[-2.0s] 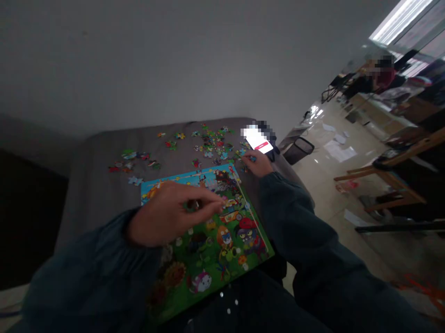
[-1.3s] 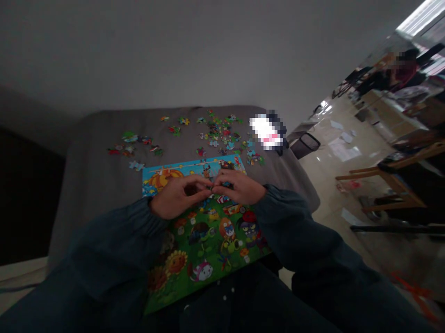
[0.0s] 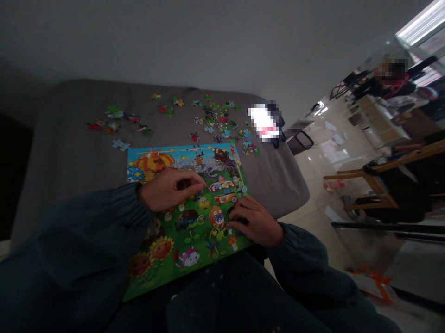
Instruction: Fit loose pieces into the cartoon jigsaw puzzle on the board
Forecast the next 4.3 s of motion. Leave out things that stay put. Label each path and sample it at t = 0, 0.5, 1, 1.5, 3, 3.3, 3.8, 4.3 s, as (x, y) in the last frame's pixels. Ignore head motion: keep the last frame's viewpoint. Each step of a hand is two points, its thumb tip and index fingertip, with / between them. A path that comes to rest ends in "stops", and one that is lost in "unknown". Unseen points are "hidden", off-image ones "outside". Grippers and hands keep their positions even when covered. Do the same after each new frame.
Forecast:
small blue jigsaw piece: (232, 220) (234, 214) (238, 215) (239, 185) hidden hidden hidden hidden
left hand: (205, 187)/(204, 189) (204, 187)/(204, 190) (202, 211)/(208, 211) (196, 190)/(201, 189) (187, 181)/(195, 171) stops
right hand: (227, 226)/(231, 221) (229, 219)/(228, 210) (242, 213)/(230, 201) (242, 188)/(245, 183) (215, 149)/(213, 139) (216, 150)/(212, 139) (226, 140)/(216, 138) (220, 133)/(218, 127)

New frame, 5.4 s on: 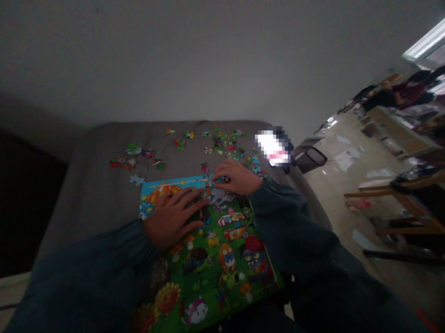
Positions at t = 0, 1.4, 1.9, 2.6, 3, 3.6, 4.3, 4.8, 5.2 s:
gray-blue jigsaw piece: (211, 182) (211, 182) (214, 186) (213, 184) (210, 188) (214, 191) (210, 192) (214, 192) (214, 192)
right hand: (214, 186)/(212, 182) (215, 188)/(209, 179) (220, 192)/(210, 184) (216, 186)/(209, 184) (211, 192)/(202, 188) (216, 198)/(214, 187) (215, 195)/(211, 196) (214, 163)/(211, 159) (208, 158)/(207, 156)

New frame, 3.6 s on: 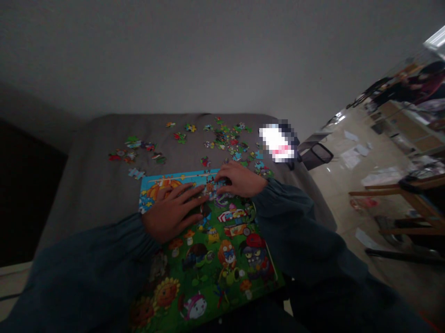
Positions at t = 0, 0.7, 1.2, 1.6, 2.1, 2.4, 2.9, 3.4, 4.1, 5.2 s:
purple and white jigsaw piece: (210, 144) (210, 144) (210, 144) (209, 145) (252, 257) (253, 257) (251, 252) stops
right hand: (216, 193)/(214, 183) (215, 191)/(211, 191) (214, 158)/(211, 153) (209, 152)/(207, 150) (264, 267)/(255, 258) (258, 266)/(250, 254) (255, 261)/(248, 244) (257, 261)/(251, 255) (257, 258)/(249, 259) (264, 242)/(251, 232)

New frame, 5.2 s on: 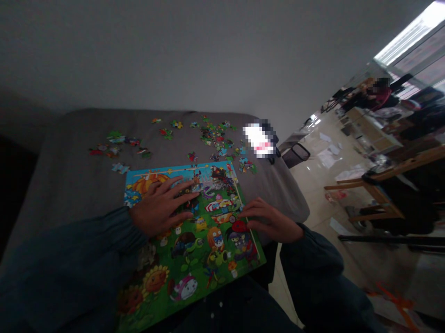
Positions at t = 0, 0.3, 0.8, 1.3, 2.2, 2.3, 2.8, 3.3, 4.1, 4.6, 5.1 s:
dark multicolored jigsaw piece: hidden hidden (216, 154) (217, 159) (246, 234) (246, 234) (247, 218) (231, 174) (232, 179) (230, 179) (229, 180)
right hand: (246, 226)/(236, 218) (224, 255)/(213, 231) (215, 173)/(211, 168) (220, 162)/(218, 162) (254, 234)/(244, 234) (253, 233)/(243, 233) (252, 220)/(244, 219) (232, 175)/(228, 174) (234, 180)/(234, 178) stops

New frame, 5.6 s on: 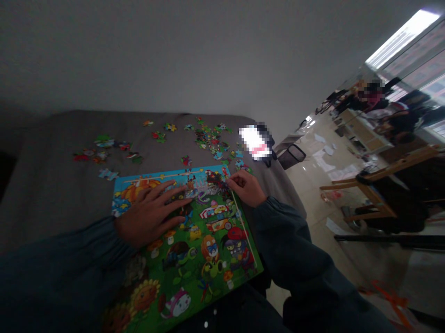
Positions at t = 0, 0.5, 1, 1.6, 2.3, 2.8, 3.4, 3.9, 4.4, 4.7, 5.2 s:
green, red and white jigsaw piece: (134, 157) (134, 157) (134, 157) (134, 157) (134, 157) (134, 157) (134, 157) (134, 157) (139, 160) (141, 162) (172, 185)
left hand: (184, 218)/(191, 202) (182, 217)/(191, 200) (182, 218)/(192, 200) (182, 216)/(191, 199) (184, 216)/(192, 199) (184, 216)/(191, 201) (183, 218)/(190, 200) (158, 189)/(161, 175) unknown
right hand: (226, 182)/(229, 183) (249, 145)/(246, 142) (235, 165)/(237, 156) (222, 170)/(214, 155) (198, 182)/(188, 176) (201, 184)/(194, 182) (200, 186)/(194, 184) (201, 188)/(196, 183) (207, 181)/(199, 178) (203, 188)/(193, 177) (201, 192)/(193, 189)

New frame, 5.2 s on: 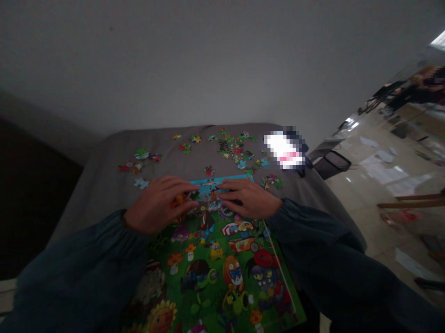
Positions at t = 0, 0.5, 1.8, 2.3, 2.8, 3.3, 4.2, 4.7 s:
green, red and white jigsaw piece: (194, 194) (216, 206) (221, 213) (218, 210) (212, 213) (200, 214) stops
light blue jigsaw piece: (141, 183) (141, 183) (141, 183) (141, 183) (141, 183) (140, 182) (138, 179) (209, 197)
left hand: (196, 202)/(197, 190) (216, 225)/(216, 211) (200, 217)/(218, 214) (205, 228)/(214, 210) (201, 226)/(211, 211) (151, 183)/(157, 179) (138, 181)/(138, 177) (200, 201)/(209, 200)
right hand: (224, 203)/(215, 200) (225, 194)/(224, 196) (225, 206)/(223, 206) (225, 210)/(220, 209) (221, 237)/(209, 224) (216, 253)/(205, 229) (226, 210)/(215, 206) (227, 202)/(214, 200)

